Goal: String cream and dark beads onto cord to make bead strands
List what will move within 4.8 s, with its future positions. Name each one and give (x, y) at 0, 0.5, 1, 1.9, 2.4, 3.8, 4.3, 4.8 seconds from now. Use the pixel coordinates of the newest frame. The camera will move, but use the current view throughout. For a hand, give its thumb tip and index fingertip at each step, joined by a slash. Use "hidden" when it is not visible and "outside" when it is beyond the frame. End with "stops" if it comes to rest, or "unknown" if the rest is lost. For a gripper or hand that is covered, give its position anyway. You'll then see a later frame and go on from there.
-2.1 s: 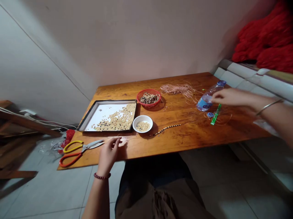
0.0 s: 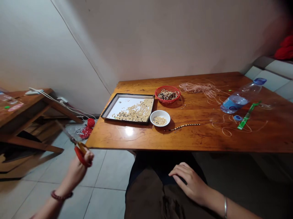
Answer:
scissors with red and yellow handles: (128, 142) (161, 154) (176, 155) (176, 156) (171, 152) (171, 151) (171, 151) (152, 158)
right hand: (174, 176)/(169, 177) (156, 162)/(154, 156) (168, 161)/(170, 159) (174, 156)/(173, 168) (169, 148)/(168, 161) (169, 145)/(172, 159) (169, 143)/(172, 158) (152, 156)/(151, 176)

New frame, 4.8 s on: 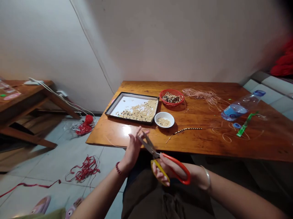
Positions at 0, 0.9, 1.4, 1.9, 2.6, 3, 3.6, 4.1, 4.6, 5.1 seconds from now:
scissors with red and yellow handles: (158, 156) (114, 178) (60, 196) (39, 216) hidden hidden hidden (124, 126) (124, 126) (120, 129)
left hand: (133, 133)/(142, 127) (117, 185)/(120, 183) (86, 185)/(95, 182) (74, 190)/(83, 183) (145, 179)/(147, 192) (170, 175)/(171, 176) (169, 174)/(170, 174) (159, 145)/(159, 145) (119, 126)/(107, 128) (113, 122)/(102, 120)
right hand: (159, 154)/(156, 174) (101, 175)/(109, 162) (118, 136)/(120, 139) (162, 172)/(161, 173) (161, 175)/(163, 178) (166, 164)/(162, 168) (166, 164)/(164, 168) (193, 147)/(189, 147) (180, 158)/(176, 158) (183, 161)/(178, 161)

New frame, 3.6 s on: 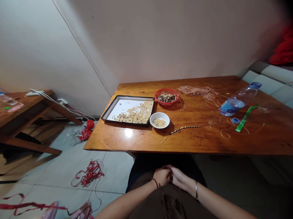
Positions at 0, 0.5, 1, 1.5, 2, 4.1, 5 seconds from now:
scissors with red and yellow handles: hidden (110, 134) (110, 134) (111, 135) (106, 136) hidden (209, 116)
cord strung with cream and dark beads: (184, 128) (184, 128) (184, 128) (184, 128) (184, 128) (184, 128) (173, 126)
left hand: (169, 175)/(171, 176) (154, 148)/(155, 147) (115, 131)/(104, 133) (110, 126)/(98, 126) (102, 125)/(98, 123) (154, 137)/(151, 135) (196, 120)/(194, 122)
right hand: (165, 166)/(163, 169) (188, 147)/(185, 148) (176, 160)/(172, 159) (179, 162)/(175, 162) (174, 166)/(172, 169) unknown

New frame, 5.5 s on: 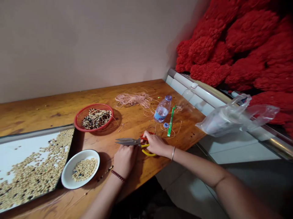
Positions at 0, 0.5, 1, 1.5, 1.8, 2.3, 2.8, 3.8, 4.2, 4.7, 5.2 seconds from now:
scissors with red and yellow handles: (140, 143) (143, 144) (146, 144) (165, 179) (155, 171) (151, 166) stops
left hand: (136, 147)/(135, 145) (140, 153)/(137, 148) (137, 149)/(136, 149) (137, 150)/(137, 151) (139, 151)/(139, 152) (139, 153)/(138, 154) (140, 152)/(140, 155) stops
right hand: (148, 144)/(144, 139) (147, 147)/(147, 142) (147, 146)/(149, 141) (166, 178)/(166, 192) (157, 168)/(160, 186) (152, 161)/(158, 180) (153, 161)/(158, 182) (153, 159)/(158, 181) (152, 158)/(157, 178) (152, 158)/(157, 178) (152, 155)/(157, 176)

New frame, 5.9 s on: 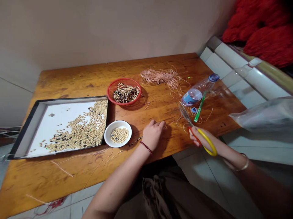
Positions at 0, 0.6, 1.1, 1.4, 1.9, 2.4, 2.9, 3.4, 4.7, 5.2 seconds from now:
scissors with red and yellow handles: (194, 128) (167, 105) (166, 109) stops
cord strung with cream and dark beads: (139, 139) (150, 131) (150, 131) (151, 132) (149, 136) (147, 136) (145, 142) (146, 150) (142, 129) (140, 128)
left hand: (164, 128)/(162, 127) (134, 172)/(138, 164) (89, 181)/(90, 176) (109, 168)/(109, 167) (107, 166)/(107, 166) (116, 158)/(116, 158) (112, 165)/(114, 166) (123, 148)/(125, 145) (136, 123)/(139, 118) (131, 122)/(133, 121)
right hand: (190, 128)/(192, 138) (171, 109)/(172, 105) (171, 133)/(171, 131) (171, 132)/(172, 133) (172, 132)/(172, 131) (169, 133)/(170, 132) (174, 137)/(172, 135) (164, 130)/(160, 125) (134, 121)/(135, 111) (133, 122)/(132, 117)

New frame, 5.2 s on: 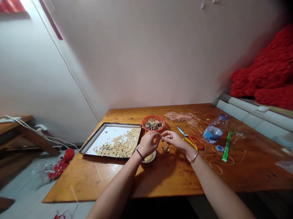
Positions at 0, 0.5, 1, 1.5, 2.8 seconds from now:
left hand: (160, 139)/(162, 139) (158, 134)/(160, 130) (160, 136)/(161, 132) (159, 135)/(161, 134) (163, 140)/(164, 139)
right hand: (161, 139)/(161, 137) (165, 132)/(164, 135) (161, 138)/(159, 141) (161, 137)/(161, 140) (163, 134)/(161, 136)

